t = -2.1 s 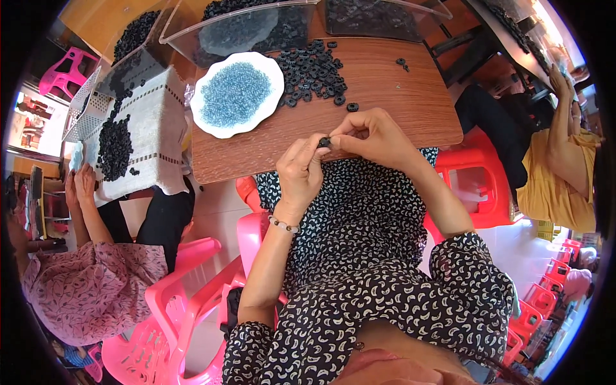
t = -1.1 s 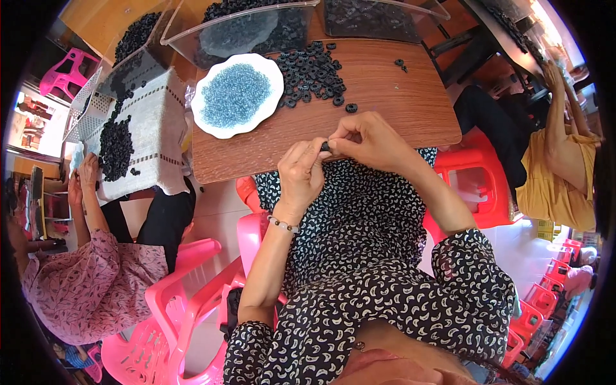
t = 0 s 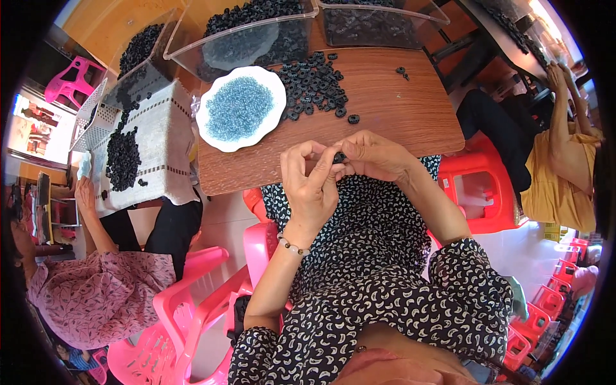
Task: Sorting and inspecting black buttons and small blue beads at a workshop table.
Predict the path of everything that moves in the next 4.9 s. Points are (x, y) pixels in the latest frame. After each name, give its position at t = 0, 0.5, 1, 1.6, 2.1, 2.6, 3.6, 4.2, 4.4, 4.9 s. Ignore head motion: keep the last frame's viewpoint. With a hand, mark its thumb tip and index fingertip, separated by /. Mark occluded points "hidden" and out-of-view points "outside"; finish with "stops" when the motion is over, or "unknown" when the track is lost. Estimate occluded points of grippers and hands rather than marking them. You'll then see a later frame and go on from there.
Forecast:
black ring-shaped button: (339, 157) (333, 152) (325, 148) (339, 134) hidden hidden hidden hidden hidden hidden
black ring-shaped button: (353, 118) (353, 118) (353, 118) (353, 118) (353, 118) (353, 118) (353, 118) (353, 134) (352, 141) (349, 146)
left hand: (335, 163)/(337, 144) (336, 161)/(330, 143) (328, 156)/(323, 139) (322, 171)/(331, 167) outside outside (358, 163)/(357, 171) (340, 149)/(339, 133) (343, 151)/(344, 132) (345, 155)/(346, 137)
right hand: (347, 140)/(326, 161) (347, 133)/(325, 162) (341, 144)/(331, 164) (343, 122)/(339, 138) outside outside (363, 106)/(364, 102) (354, 140)/(352, 128) (355, 149)/(352, 134) (354, 145)/(350, 141)

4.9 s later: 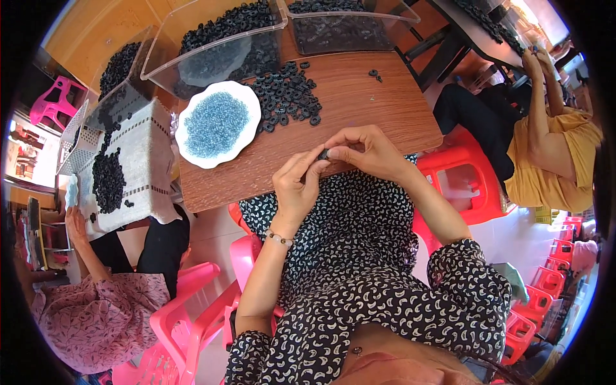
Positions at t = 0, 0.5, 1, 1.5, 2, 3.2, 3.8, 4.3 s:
black ring-shaped button: (323, 154) (309, 156) (290, 167) (286, 168) (290, 168) (297, 143) (326, 142) (317, 160)
left hand: (322, 162)/(322, 145) (320, 156)/(320, 142) (328, 158)/(326, 147) (331, 161)/(329, 149) (330, 161)/(327, 148) (298, 154)/(290, 135) (295, 158)/(290, 148) (266, 150)/(270, 161)
right hand: (330, 152)/(326, 148) (320, 106)/(318, 97) (251, 114)/(247, 106) (242, 120)/(241, 113) (237, 105)/(232, 100) (311, 133)/(304, 129) (310, 158)/(309, 149) (291, 164)/(291, 156)

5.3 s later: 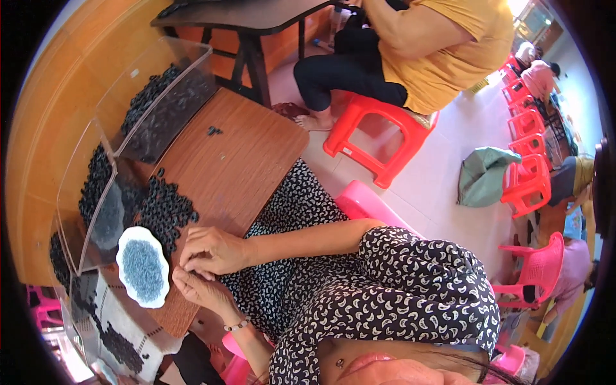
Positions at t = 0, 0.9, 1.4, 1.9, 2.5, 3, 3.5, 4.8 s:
black ring-shaped button: hidden hidden hidden hidden (200, 247) (205, 244) (210, 242) (216, 244)
left hand: (177, 271)/(191, 271) (173, 259)/(184, 258) (176, 262)/(178, 245) (192, 251)/(190, 238) (203, 249)/(200, 238) (207, 246)/(202, 236) (214, 245)/(208, 234) (220, 244)/(209, 237)
right hand: (190, 270)/(188, 265) (192, 266)/(193, 261) (190, 256)/(191, 250) (189, 247)/(186, 242) (201, 175)/(198, 169) (200, 200)/(191, 194) (197, 196)/(194, 189) (214, 240)/(217, 235)

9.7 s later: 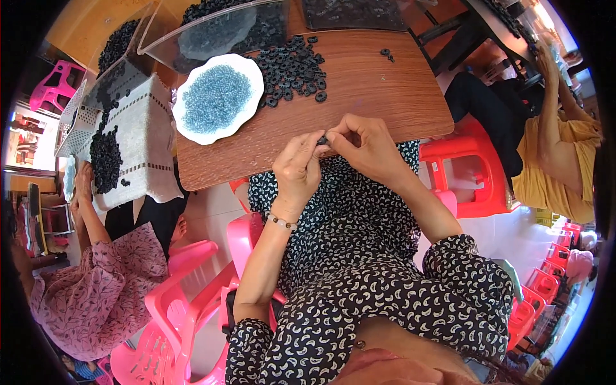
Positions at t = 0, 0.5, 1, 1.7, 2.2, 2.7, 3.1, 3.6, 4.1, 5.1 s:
black ring-shaped button: (322, 141) (322, 138) (326, 141) (324, 142) (324, 137) (333, 139) (333, 143) (324, 136) (328, 103) hidden
left hand: (317, 145)/(321, 131) (318, 142)/(320, 128) (321, 144)/(323, 130) (320, 145)/(324, 132) (324, 141)/(323, 127) (335, 146)/(333, 128) (335, 149)/(335, 132) (329, 147)/(320, 129) (327, 142)/(317, 125) (321, 137)/(318, 136)
right hand: (330, 136)/(337, 139) (331, 133)/(334, 137) (332, 137)/(337, 141) (332, 136)/(334, 143) (334, 134)/(332, 140) (346, 124)/(321, 142) (344, 132)/(319, 144) (340, 113)/(323, 142) (328, 105)/(328, 113) (337, 67)/(335, 71)

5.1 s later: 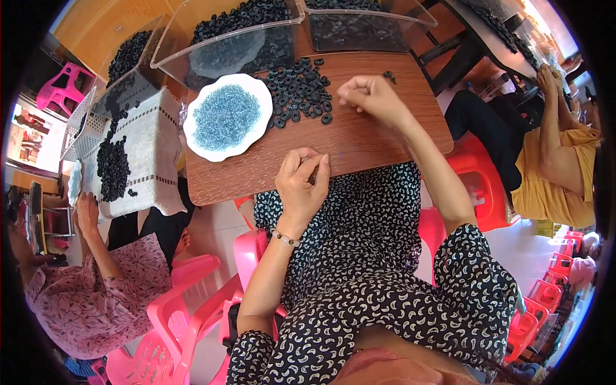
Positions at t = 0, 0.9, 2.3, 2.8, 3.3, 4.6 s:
black ring-shaped button: (326, 118) (327, 117) (303, 148) (286, 150) (284, 150) (309, 156)
left hand: (325, 158)/(323, 156) (327, 159)/(324, 157) (314, 151)/(306, 137) (291, 151)/(291, 139) (291, 152)/(290, 139) (320, 157)/(311, 142)
right hand: (341, 90)/(340, 94) (333, 122)/(332, 113) (313, 112)/(308, 106) (268, 123)/(265, 120) (268, 135)/(263, 127) (318, 153)/(318, 145)

